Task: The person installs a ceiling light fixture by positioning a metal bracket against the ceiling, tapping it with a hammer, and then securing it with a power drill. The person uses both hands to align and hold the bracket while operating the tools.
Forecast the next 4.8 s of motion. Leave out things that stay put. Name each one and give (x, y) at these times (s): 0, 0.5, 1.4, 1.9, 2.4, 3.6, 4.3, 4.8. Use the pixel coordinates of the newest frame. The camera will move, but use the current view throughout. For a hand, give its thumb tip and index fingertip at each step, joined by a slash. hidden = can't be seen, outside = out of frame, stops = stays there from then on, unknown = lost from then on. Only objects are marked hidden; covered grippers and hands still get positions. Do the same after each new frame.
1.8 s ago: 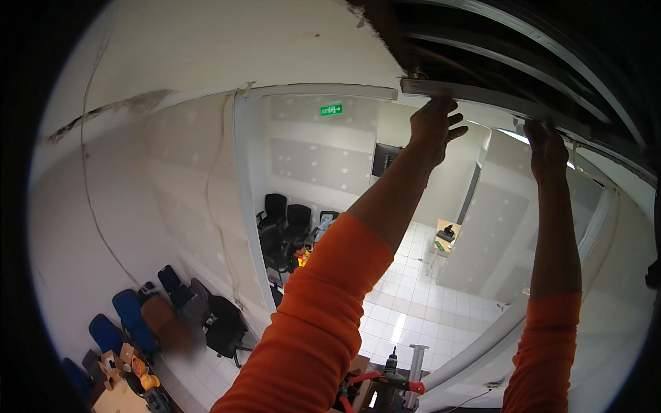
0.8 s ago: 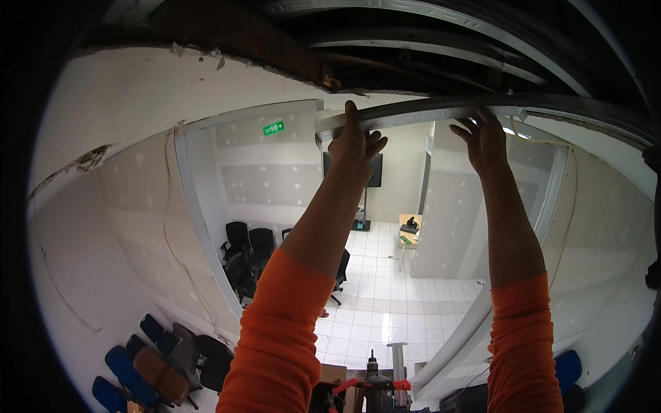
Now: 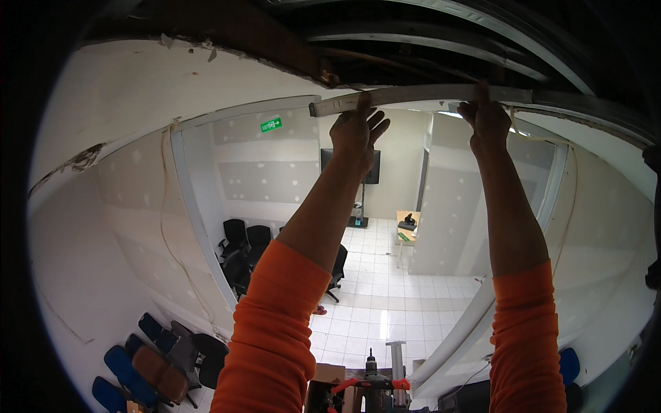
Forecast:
left hand: (366, 96)/(365, 101) (367, 85)/(366, 93) (365, 82)/(365, 88) (359, 90)/(359, 95) (351, 95)/(355, 100) (369, 87)/(372, 93) (372, 78)/(379, 86) (371, 86)/(380, 93)
right hand: (479, 84)/(474, 94) (484, 89)/(479, 91) (478, 88)/(474, 90) (480, 89)/(474, 94) (476, 86)/(470, 89) (473, 95)/(475, 94) (471, 87)/(475, 91) (489, 94)/(483, 89)

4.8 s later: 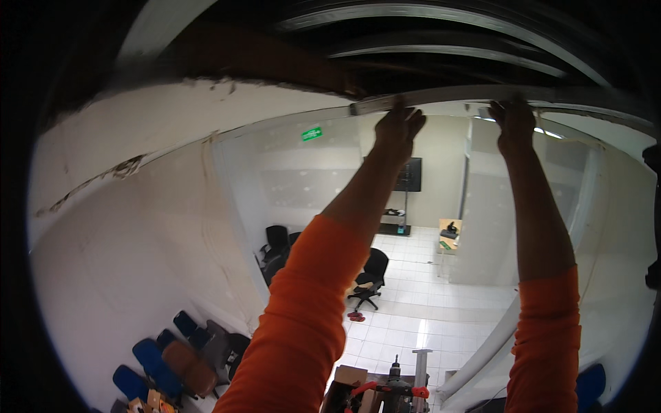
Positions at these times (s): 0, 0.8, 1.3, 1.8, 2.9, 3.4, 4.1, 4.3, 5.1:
grey metal channel bracket: (458, 93) (459, 89) (461, 90) (457, 88) (454, 87) (452, 92) (450, 92) (452, 94) (395, 152)
left hand: (398, 96)/(407, 102) (398, 91)/(410, 97) (398, 91)/(410, 96) (395, 88)/(406, 94) (392, 91)/(404, 93) (395, 97)/(406, 101) (395, 99)/(405, 100) (395, 102)/(408, 104) (346, 153)/(356, 146)
right hand: (514, 96)/(508, 92) (518, 105)/(515, 106) (492, 169)/(485, 170) (466, 265)/(457, 266) (468, 299)/(459, 301) (467, 307)/(459, 308) (470, 313)/(462, 316) (469, 319)/(462, 321) (471, 340)/(469, 337)

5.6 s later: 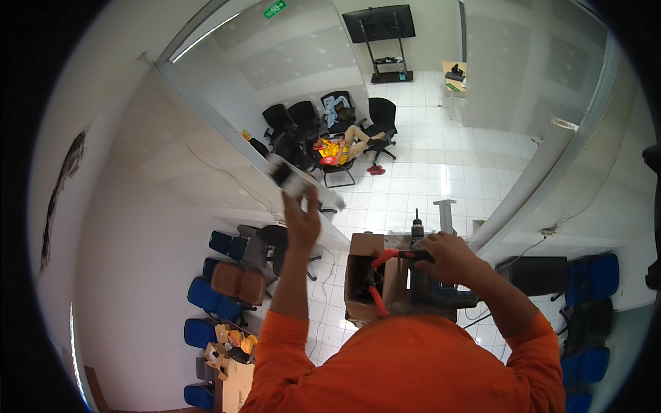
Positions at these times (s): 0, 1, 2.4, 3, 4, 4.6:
grey metal channel bracket: (302, 186) (346, 234) (354, 233) stops
claw hammer with red and black handle: (411, 254) (403, 113) outside outside outside hidden
left hand: (314, 191)/(301, 181) (355, 244)/(338, 236) (362, 246)/(344, 238) stops
right hand: (419, 264)/(422, 249) (404, 138)/(410, 125) outside outside outside unknown

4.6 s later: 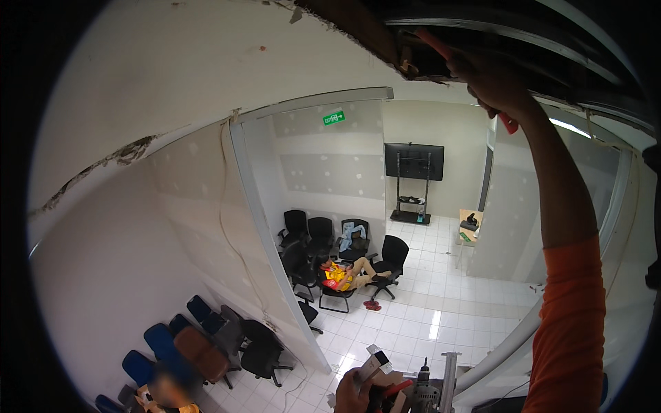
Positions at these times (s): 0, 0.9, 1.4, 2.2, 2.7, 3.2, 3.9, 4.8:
grey metal channel bracket: (370, 368) (368, 368) (368, 367) (367, 368) (368, 367) (369, 368) (357, 354) (271, 370)
claw hammer with red and black handle: (462, 65) (463, 72) (461, 86) (467, 74) (446, 91) (436, 98) (379, 328) (310, 384)
left hand: (371, 380)/(357, 370) (372, 380)/(357, 369) (372, 381)/(357, 369) (372, 380)/(357, 368) (368, 380)/(358, 370) (373, 381)/(361, 369) (378, 382)/(361, 330) (310, 386)/(294, 367)
right hand: (454, 61)/(454, 59) (466, 71)/(462, 72) (467, 78)/(454, 89) (455, 63)/(459, 73) (433, 98)/(442, 101) (421, 103)/(426, 121) (389, 354)/(396, 334) (411, 50)/(408, 51)

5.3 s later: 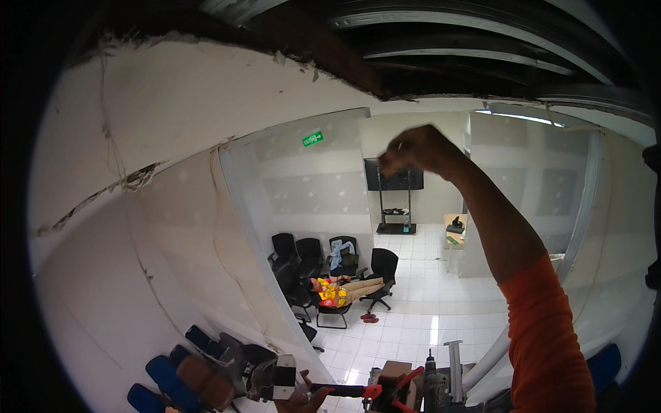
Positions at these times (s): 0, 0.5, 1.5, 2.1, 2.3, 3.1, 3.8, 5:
grey metal channel bracket: (286, 379) (288, 377) (346, 379) (371, 390) (375, 390) (372, 389) (369, 389) (350, 385)
claw hammer with red and black handle: (322, 389) (324, 391) (445, 162) (432, 120) (418, 128) (411, 138) (418, 129) (424, 149)
left hand: (324, 390)/(313, 380) (328, 392)/(319, 384) (358, 392)/(342, 375) (381, 409)/(369, 393) (385, 409)/(374, 392) (384, 406)/(373, 390) (384, 408)/(368, 395) (366, 404)/(354, 388)
right hand: (391, 157)/(392, 156) (472, 83)/(469, 80) (430, 196)/(437, 180) (417, 133)/(421, 117) (408, 136)/(409, 123) (395, 158)/(409, 132) (401, 154)/(410, 125) (407, 166)/(424, 140)

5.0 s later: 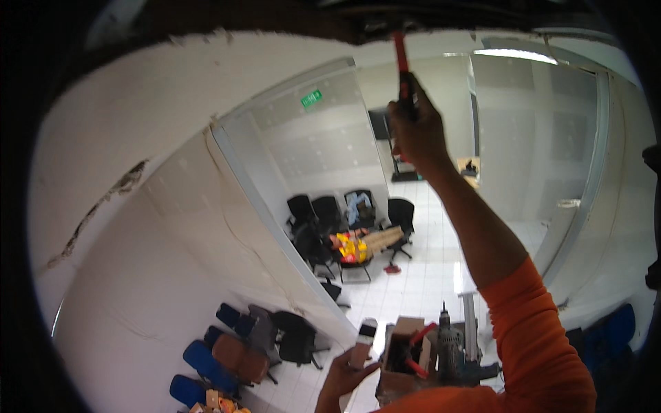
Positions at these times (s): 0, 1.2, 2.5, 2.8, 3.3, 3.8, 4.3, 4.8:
grey metal channel bracket: (362, 345) (371, 353) (418, 280) (430, 218) (486, 77) (471, 39) (484, 33) (490, 37)
claw hammer with red and black handle: (405, 88) (436, 348) (442, 351) stops
left hand: (379, 365)/(368, 348) (388, 363)/(379, 352) (437, 195)/(432, 205) (409, 155)/(411, 157) (419, 49)/(422, 53) (405, 38)/(406, 37) (392, 33)/(397, 33) (411, 41)/(412, 40)
right hand: (390, 109)/(407, 80) (443, 357)/(433, 344) (436, 241)/(422, 242) (476, 220)/(470, 206) (502, 96)/(493, 66) (484, 54)/(472, 28) (481, 38)/(464, 14) (512, 53)/(484, 24)

